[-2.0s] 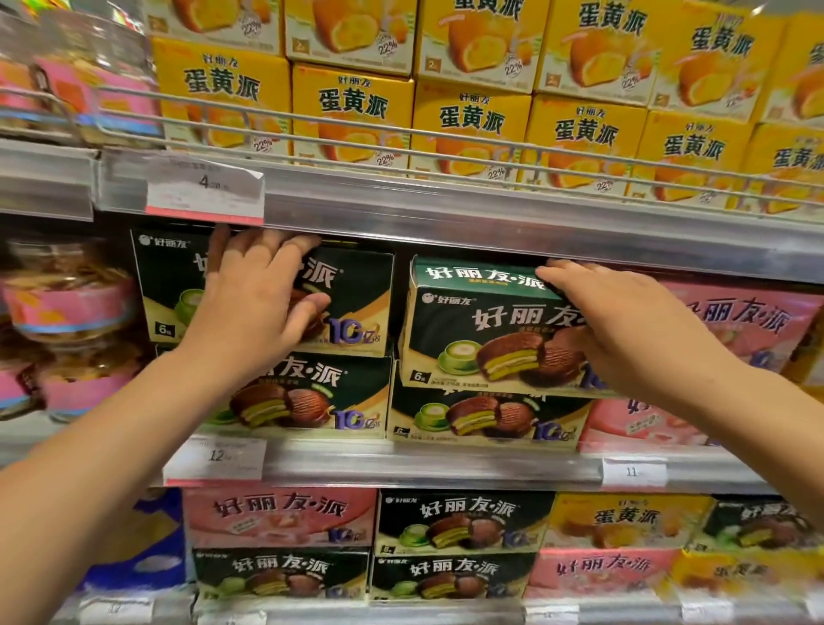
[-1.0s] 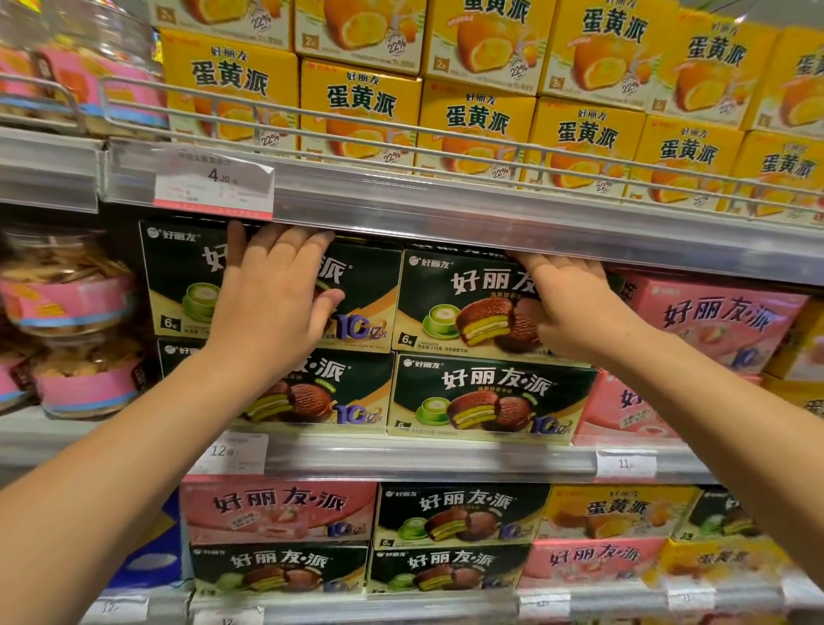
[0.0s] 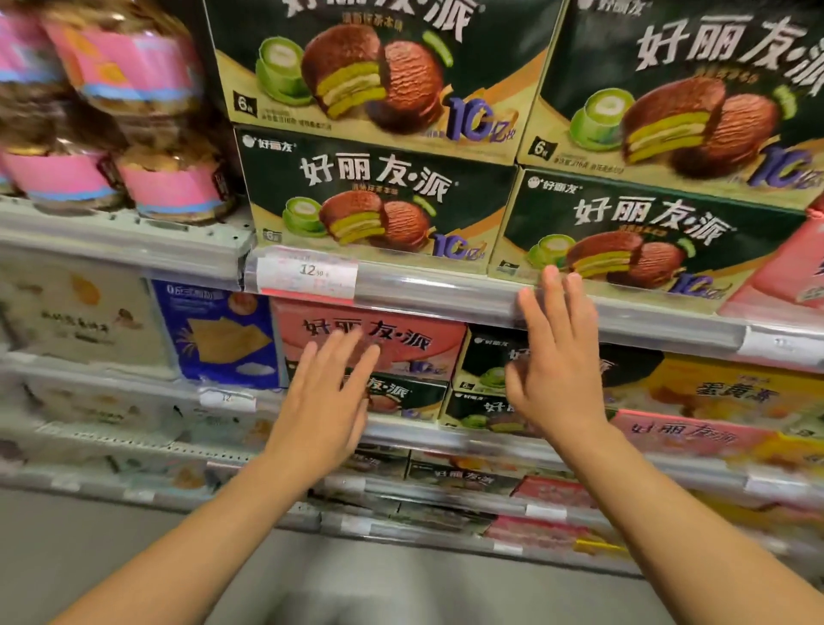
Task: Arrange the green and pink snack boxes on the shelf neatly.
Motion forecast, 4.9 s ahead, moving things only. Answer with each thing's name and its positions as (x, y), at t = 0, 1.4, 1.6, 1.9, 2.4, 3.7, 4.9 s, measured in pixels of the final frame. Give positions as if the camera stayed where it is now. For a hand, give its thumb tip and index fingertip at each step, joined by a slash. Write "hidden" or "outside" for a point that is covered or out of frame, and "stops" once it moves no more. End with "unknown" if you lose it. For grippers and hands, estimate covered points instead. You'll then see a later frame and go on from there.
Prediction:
pink strawberry pie box: (369, 341) (487, 474) (623, 517) outside outside outside outside
yellow egg yolk pie box: (725, 393) (725, 393) (725, 393) (725, 393) (725, 393) (707, 389) (624, 506)
left hand: (353, 405)/(362, 351) (445, 495)/(439, 389) (534, 492)/(489, 393) (739, 578)/(697, 516) outside (696, 404)/(685, 352) (611, 577)/(590, 484)
right hand: (520, 360)/(531, 284) (549, 516)/(570, 445) (713, 575)/(713, 538) outside outside outside outside

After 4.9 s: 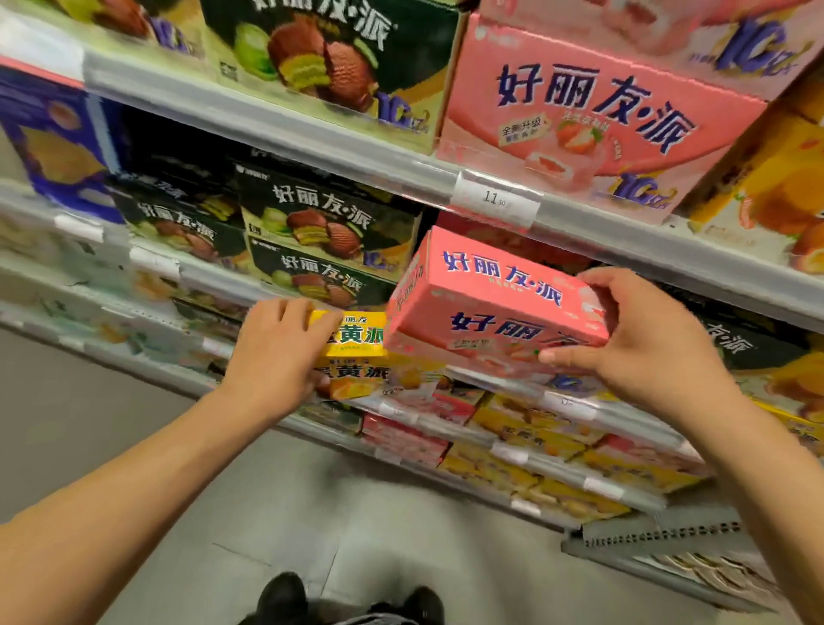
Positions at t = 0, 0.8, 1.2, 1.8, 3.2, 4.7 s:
pink strawberry pie box: (496, 309) (471, 273) (478, 266) (480, 270) stops
yellow egg yolk pie box: (357, 354) (353, 380) (366, 378) (386, 369) (674, 517) (675, 354)
green matcha pie box: (736, 345) (736, 345) (736, 345) (736, 345) (695, 338) (479, 454)
left hand: (310, 400)/(322, 324) (280, 405)/(308, 334) (314, 379)/(338, 317) (340, 363)/(360, 299) (687, 370)/(690, 294) (451, 510)/(444, 432)
right hand: (535, 367)/(565, 285) (489, 306)/(531, 272) (501, 285)/(544, 285) (525, 288)/(534, 270) (815, 583)/(803, 505) (793, 438)/outside

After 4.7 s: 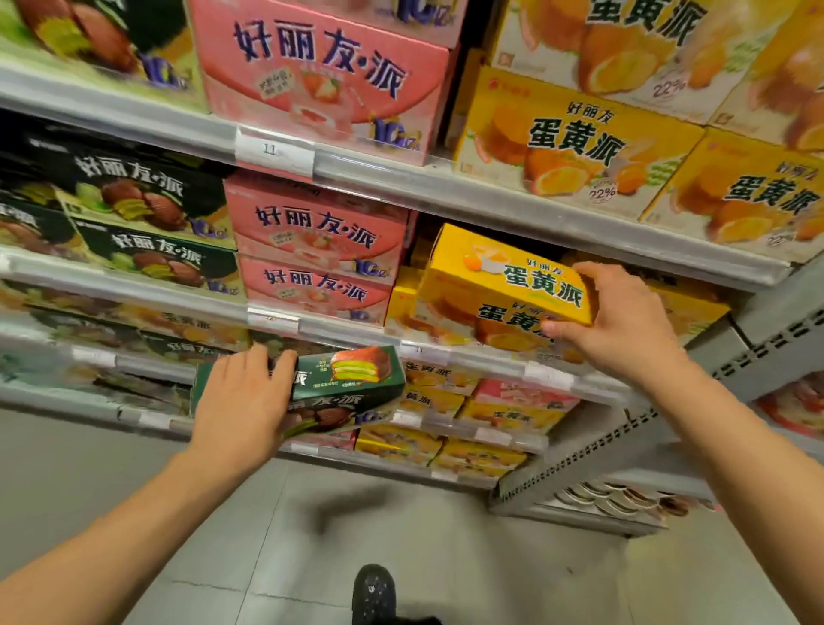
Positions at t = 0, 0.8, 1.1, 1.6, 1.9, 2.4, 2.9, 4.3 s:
yellow egg yolk pie box: (502, 294) (464, 276) (462, 280) (481, 299) (481, 299) (481, 299) hidden hidden
green matcha pie box: (303, 390) (322, 378) (338, 359) (324, 367) (162, 391) outside outside outside
left hand: (278, 445)/(268, 375) (305, 429)/(294, 364) (322, 409)/(310, 345) (310, 421)/(302, 354) (171, 430)/(153, 358) outside outside outside
right hand: (536, 327)/(563, 278) (497, 270)/(529, 281) (492, 266)/(520, 277) (372, 375)/(361, 314) (238, 397)/(226, 348) outside outside outside/(29, 151)

